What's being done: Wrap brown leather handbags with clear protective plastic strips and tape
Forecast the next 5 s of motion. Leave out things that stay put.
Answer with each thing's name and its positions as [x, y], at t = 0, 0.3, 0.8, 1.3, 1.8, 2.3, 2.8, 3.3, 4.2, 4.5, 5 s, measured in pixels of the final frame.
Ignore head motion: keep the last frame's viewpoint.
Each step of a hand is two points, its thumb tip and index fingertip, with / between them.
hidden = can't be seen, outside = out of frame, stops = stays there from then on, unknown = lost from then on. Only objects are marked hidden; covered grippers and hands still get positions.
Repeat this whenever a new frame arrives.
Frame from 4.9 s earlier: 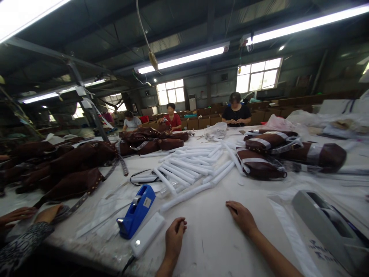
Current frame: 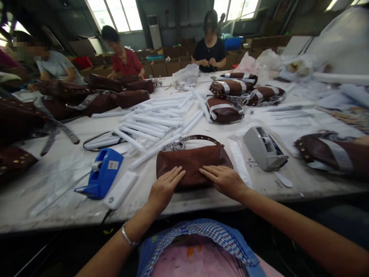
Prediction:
brown leather handbag: [194, 165] [190, 165] [187, 162] [187, 163] [187, 163] [186, 163] [183, 162] [181, 162] [185, 162] [186, 160] [188, 158]
left hand: [171, 182]/[185, 171] [162, 180]/[174, 166] [159, 181]/[169, 172] [169, 184]/[171, 177] [186, 170]/[186, 156] [181, 176]/[174, 161] [181, 176]/[169, 161] [177, 179]/[159, 167] [179, 175]/[168, 160] [186, 172]/[185, 159] [179, 171]/[178, 157]
right hand: [210, 178]/[198, 170] [198, 179]/[186, 166] [199, 175]/[187, 173] [198, 176]/[187, 175] [196, 164]/[193, 148] [192, 164]/[190, 148] [176, 163]/[171, 147] [163, 165]/[156, 149] [190, 166]/[186, 154] [210, 155]/[212, 141] [220, 156]/[215, 158]

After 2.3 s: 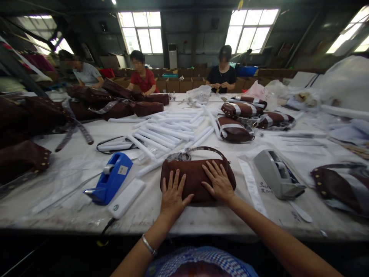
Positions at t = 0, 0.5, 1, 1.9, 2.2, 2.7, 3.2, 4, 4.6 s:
brown leather handbag: [197, 179] [195, 178] [193, 177] [196, 178] [197, 176] [199, 175] [193, 168] [204, 187] [204, 184]
left hand: [190, 193]/[185, 175] [190, 193]/[180, 174] [186, 196]/[170, 179] [190, 191]/[180, 174] [195, 189]/[196, 175] [189, 187]/[190, 172] [196, 187]/[198, 174] [179, 207]/[193, 194] [199, 189]/[200, 176]
right hand: [203, 181]/[203, 165] [187, 177]/[185, 161] [175, 178]/[171, 161] [200, 183]/[198, 170] [223, 174]/[226, 160] [234, 177]/[228, 178] [200, 177]/[204, 156] [219, 180]/[227, 158] [210, 195]/[204, 183]

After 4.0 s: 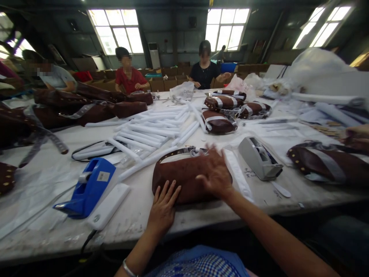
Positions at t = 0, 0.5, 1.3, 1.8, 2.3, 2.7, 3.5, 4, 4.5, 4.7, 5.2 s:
brown leather handbag: [190, 178] [190, 176] [191, 180] [197, 178] [181, 163] [192, 186] [193, 186] [192, 186] [188, 180] stops
white foam tube: [147, 162] [147, 162] [147, 162] [147, 162] [147, 162] [147, 162] [147, 162] [148, 156] [188, 204] [193, 234] [187, 206]
left hand: [168, 204]/[181, 188] [186, 182]/[186, 169] [191, 193]/[189, 174] [184, 187]/[182, 170] [187, 182]/[192, 172] [209, 221]/[212, 222] [183, 197]/[183, 181] [189, 211]/[185, 186] [175, 199]/[189, 187] [175, 197]/[190, 186] [176, 205]/[191, 192]
right hand: [202, 169]/[207, 146] [197, 186]/[191, 175] [216, 185]/[222, 169] unknown

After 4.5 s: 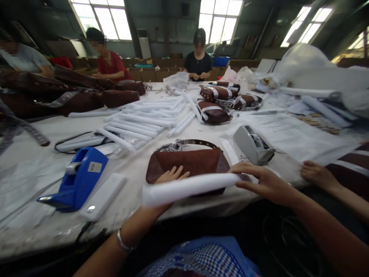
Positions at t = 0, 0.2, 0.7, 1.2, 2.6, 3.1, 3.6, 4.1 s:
white foam tube: [191, 187] [196, 216] [188, 191] [193, 195] [203, 183] [208, 185] [209, 186] hidden
left hand: [175, 186]/[188, 174] [175, 184]/[190, 172] [176, 191]/[192, 177] [179, 193]/[193, 179] [191, 185]/[206, 176] [191, 185]/[205, 176] [191, 186]/[205, 177] [194, 184]/[203, 173]
right hand: [237, 184]/[229, 176] [232, 206]/[225, 198] [214, 192]/[208, 190] [221, 186]/[211, 182] [228, 180]/[231, 170] [226, 169]/[225, 177] [222, 166]/[219, 171] [220, 162]/[220, 166]

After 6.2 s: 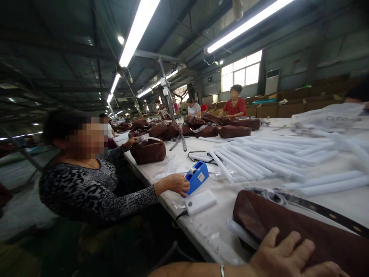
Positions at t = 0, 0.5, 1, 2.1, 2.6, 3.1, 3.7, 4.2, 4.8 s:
brown leather handbag: [300, 235] [304, 234] [317, 244] [291, 218] [288, 210] [306, 227] [325, 257] [322, 257] [325, 261]
white foam tube: [245, 236] [245, 237] [254, 239] [322, 256] [310, 239] [338, 275] outside outside outside
left hand: outside/[331, 268] outside/[326, 273] outside/[338, 272] [281, 242]/[314, 230] [279, 231]/[303, 216] [294, 252]/[343, 251] outside outside outside

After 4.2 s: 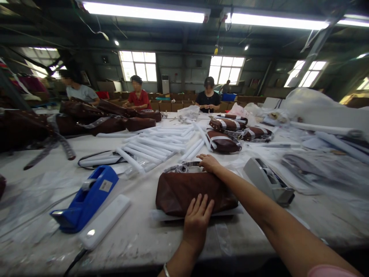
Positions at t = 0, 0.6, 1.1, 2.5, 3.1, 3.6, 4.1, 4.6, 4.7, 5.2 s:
white foam tube: [196, 215] [195, 216] [194, 214] [180, 210] stops
clear plastic strip: [223, 231] [221, 224] [222, 212] [213, 186] [213, 186] [214, 187] stops
left hand: [206, 211]/[213, 201] [204, 211]/[213, 201] [201, 211]/[213, 200] [203, 206]/[214, 198] [214, 212]/[216, 199] [214, 207]/[220, 199] stops
right hand: [204, 171]/[200, 169] [211, 163]/[206, 161] [223, 182]/[217, 183] [221, 207]/[218, 200] [220, 206]/[215, 199] [245, 242]/[229, 224] [236, 248]/[225, 229] [235, 254]/[225, 241] [234, 244]/[224, 237] [237, 240]/[225, 236]

